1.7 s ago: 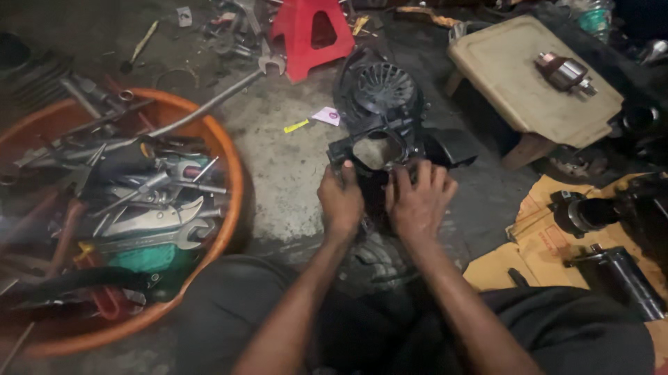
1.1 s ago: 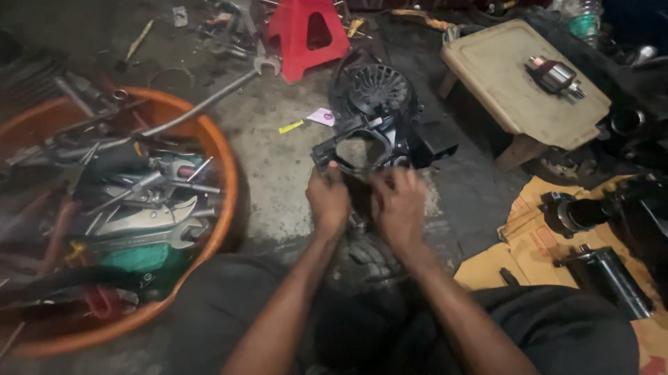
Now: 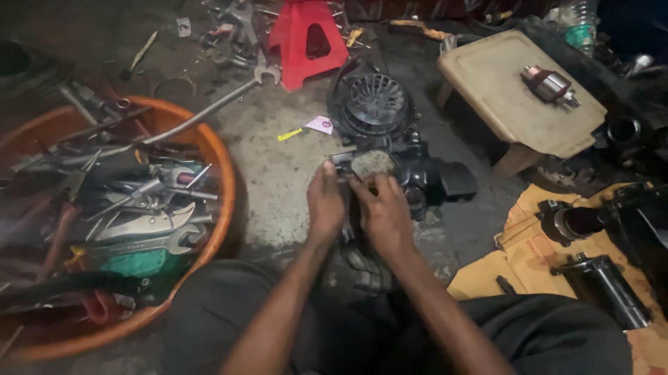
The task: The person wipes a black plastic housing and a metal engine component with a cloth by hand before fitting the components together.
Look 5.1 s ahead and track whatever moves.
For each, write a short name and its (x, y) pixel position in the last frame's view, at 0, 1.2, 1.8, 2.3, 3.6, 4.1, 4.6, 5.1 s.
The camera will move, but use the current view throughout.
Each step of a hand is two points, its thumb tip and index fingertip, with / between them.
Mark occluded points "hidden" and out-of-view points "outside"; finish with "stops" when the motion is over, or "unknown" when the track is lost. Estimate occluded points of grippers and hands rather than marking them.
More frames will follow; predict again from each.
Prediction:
black engine housing with round opening: (402, 179) (388, 171) (398, 177) (375, 177) (376, 177) (373, 180) (379, 178) (387, 183)
grey striped cloth: (363, 255) (367, 228) (364, 258) (382, 246) (379, 239) (372, 249) (378, 251) (378, 226)
left hand: (327, 165)/(342, 164) (321, 157)/(329, 165) (327, 159)/(337, 163) (314, 154)/(324, 160) (327, 157)/(331, 161) (321, 158)/(327, 162) (324, 164)/(326, 169) (346, 163)/(344, 162)
right hand: (365, 198)/(350, 176) (398, 176)/(394, 168) (360, 201)/(354, 183) (417, 185)/(413, 171) (414, 180)/(420, 168) (385, 186)/(387, 173) (390, 194)/(385, 176) (412, 164)/(413, 154)

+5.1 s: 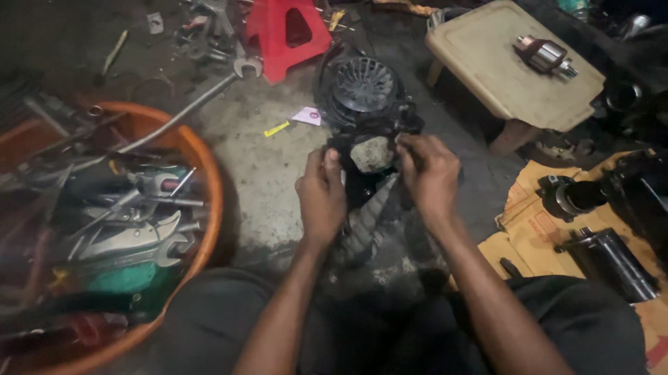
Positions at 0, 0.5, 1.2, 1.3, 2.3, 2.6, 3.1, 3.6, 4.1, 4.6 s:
black engine housing with round opening: (376, 170) (379, 172) (373, 165) (371, 164) (361, 187) (361, 191) (349, 179) stops
grey striped cloth: (371, 214) (370, 232) (510, 129) (545, 126) (422, 177) (417, 183) (413, 189) (410, 182) stops
left hand: (332, 151)/(331, 151) (332, 154)/(329, 149) (317, 146)/(313, 152) (316, 145)/(311, 152) (302, 160)/(275, 139) (364, 165)/(354, 163) (357, 154)/(352, 155) (360, 155)/(350, 152) (356, 156)/(349, 154) (356, 150)/(349, 150)
right hand: (401, 147)/(401, 137) (403, 171)/(399, 158) (575, 112)/(580, 109) (549, 110)/(550, 108) (416, 152)/(429, 138) (396, 182)/(405, 172) (358, 208)/(389, 199) (363, 222)/(402, 196) (379, 230)/(404, 204) (382, 207)/(397, 199)

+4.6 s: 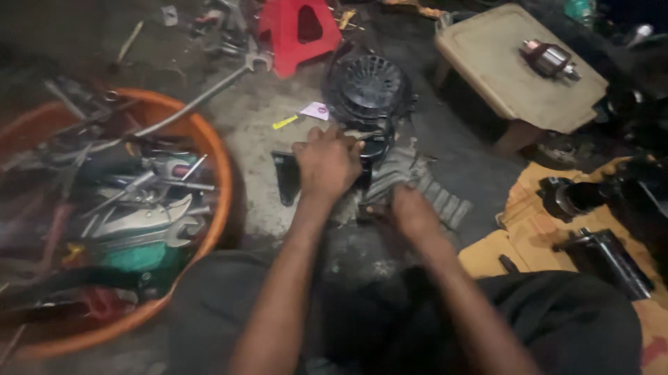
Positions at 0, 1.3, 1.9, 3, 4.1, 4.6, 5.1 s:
black engine housing with round opening: (353, 170) (369, 173) (357, 180) (361, 168) (361, 146) (355, 142) (366, 126)
grey striped cloth: (409, 179) (441, 164) (419, 172) (394, 147) (392, 128) (382, 139) (371, 162)
left hand: (360, 146)/(353, 146) (362, 149)/(355, 153) (358, 143)/(344, 150) (370, 139)/(345, 140) (345, 117)/(327, 117) (326, 109)/(321, 123) (325, 110)/(322, 127)
right hand: (382, 204)/(396, 197) (436, 177)/(448, 176) (368, 173)/(389, 162) (371, 153)/(386, 147) (382, 162)/(380, 144) (359, 199)/(367, 168) (355, 219)/(348, 177)

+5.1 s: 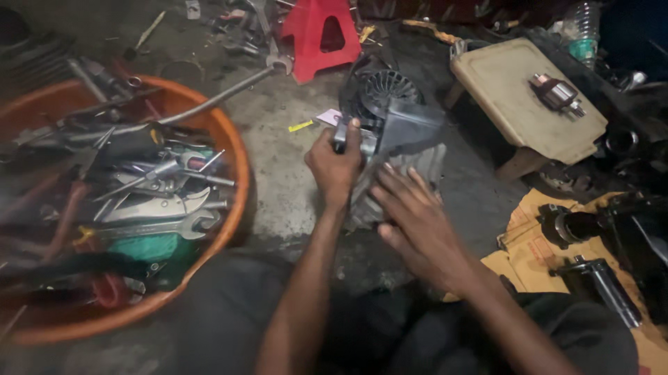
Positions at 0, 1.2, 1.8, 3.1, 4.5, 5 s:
black engine housing with round opening: (391, 141) (375, 186) (386, 158) (395, 143) (418, 131) (402, 137)
grey striped cloth: (402, 175) (405, 131) (421, 141) (414, 177) (432, 178) (417, 185)
left hand: (355, 122)/(348, 137) (341, 143)/(342, 142) (343, 129)/(338, 149) (355, 138)/(348, 155) (411, 145)/(394, 165) (395, 140)/(379, 151)
right hand: (382, 229)/(377, 187) (368, 158)/(372, 119) (428, 180)/(442, 144) (390, 228)/(388, 182) (466, 130)/(467, 118) (450, 192)/(449, 168)

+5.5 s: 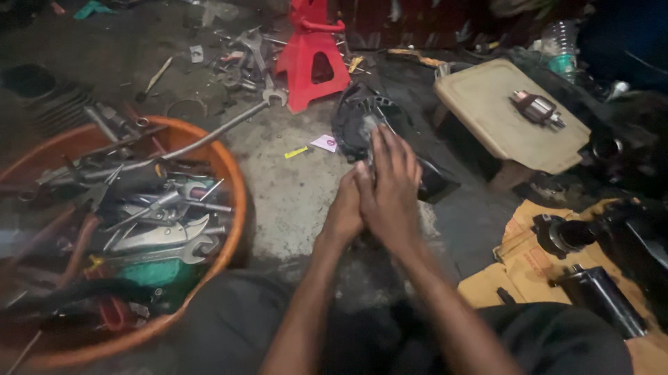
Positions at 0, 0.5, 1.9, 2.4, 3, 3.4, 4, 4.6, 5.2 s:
black engine housing with round opening: (417, 170) (391, 160) (411, 164) (415, 164) (396, 177) (409, 169) (389, 164) stops
grey striped cloth: (367, 130) (425, 182) (407, 234) (394, 207) (408, 142) (433, 219) (415, 161) (413, 220) (408, 238)
left hand: (383, 189)/(383, 174) (390, 200)/(377, 165) (390, 204)/(392, 166) (391, 203)/(390, 171) (384, 192)/(381, 171) (387, 184)/(376, 166) (385, 186)/(371, 177) (384, 185)/(368, 179) (377, 182)/(357, 175)
right hand: (359, 168)/(374, 133) (435, 169)/(439, 161) (407, 203)/(405, 186) (389, 205)/(391, 189) (386, 179)/(417, 146) (445, 224)/(442, 209) (402, 189)/(403, 162) (417, 192)/(401, 157) (420, 211)/(416, 199)

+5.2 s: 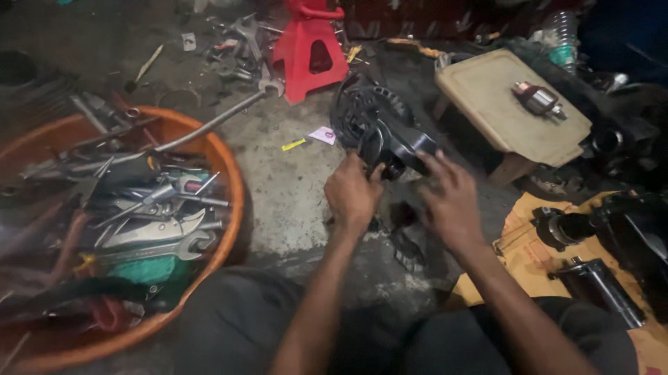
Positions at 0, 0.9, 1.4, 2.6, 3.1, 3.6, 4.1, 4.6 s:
black engine housing with round opening: (397, 149) (406, 158) (381, 159) (379, 167) (380, 168) (381, 152) (387, 177) (379, 176)
grey striped cloth: (412, 224) (441, 207) (397, 121) (431, 161) (418, 169) (412, 168) (405, 203) (392, 207)
left hand: (381, 167)/(361, 160) (386, 171)/(366, 170) (378, 171)/(359, 160) (341, 164)/(361, 173) (343, 163)/(361, 168) (344, 162)/(363, 172) (352, 171)/(363, 185) (349, 172)/(361, 181)
right hand: (425, 197)/(422, 185) (488, 215)/(471, 193) (396, 149)/(406, 115) (397, 176)/(423, 141) (404, 178)/(412, 170) (376, 187)/(389, 164) (422, 177)/(434, 181) (392, 185)/(397, 172)

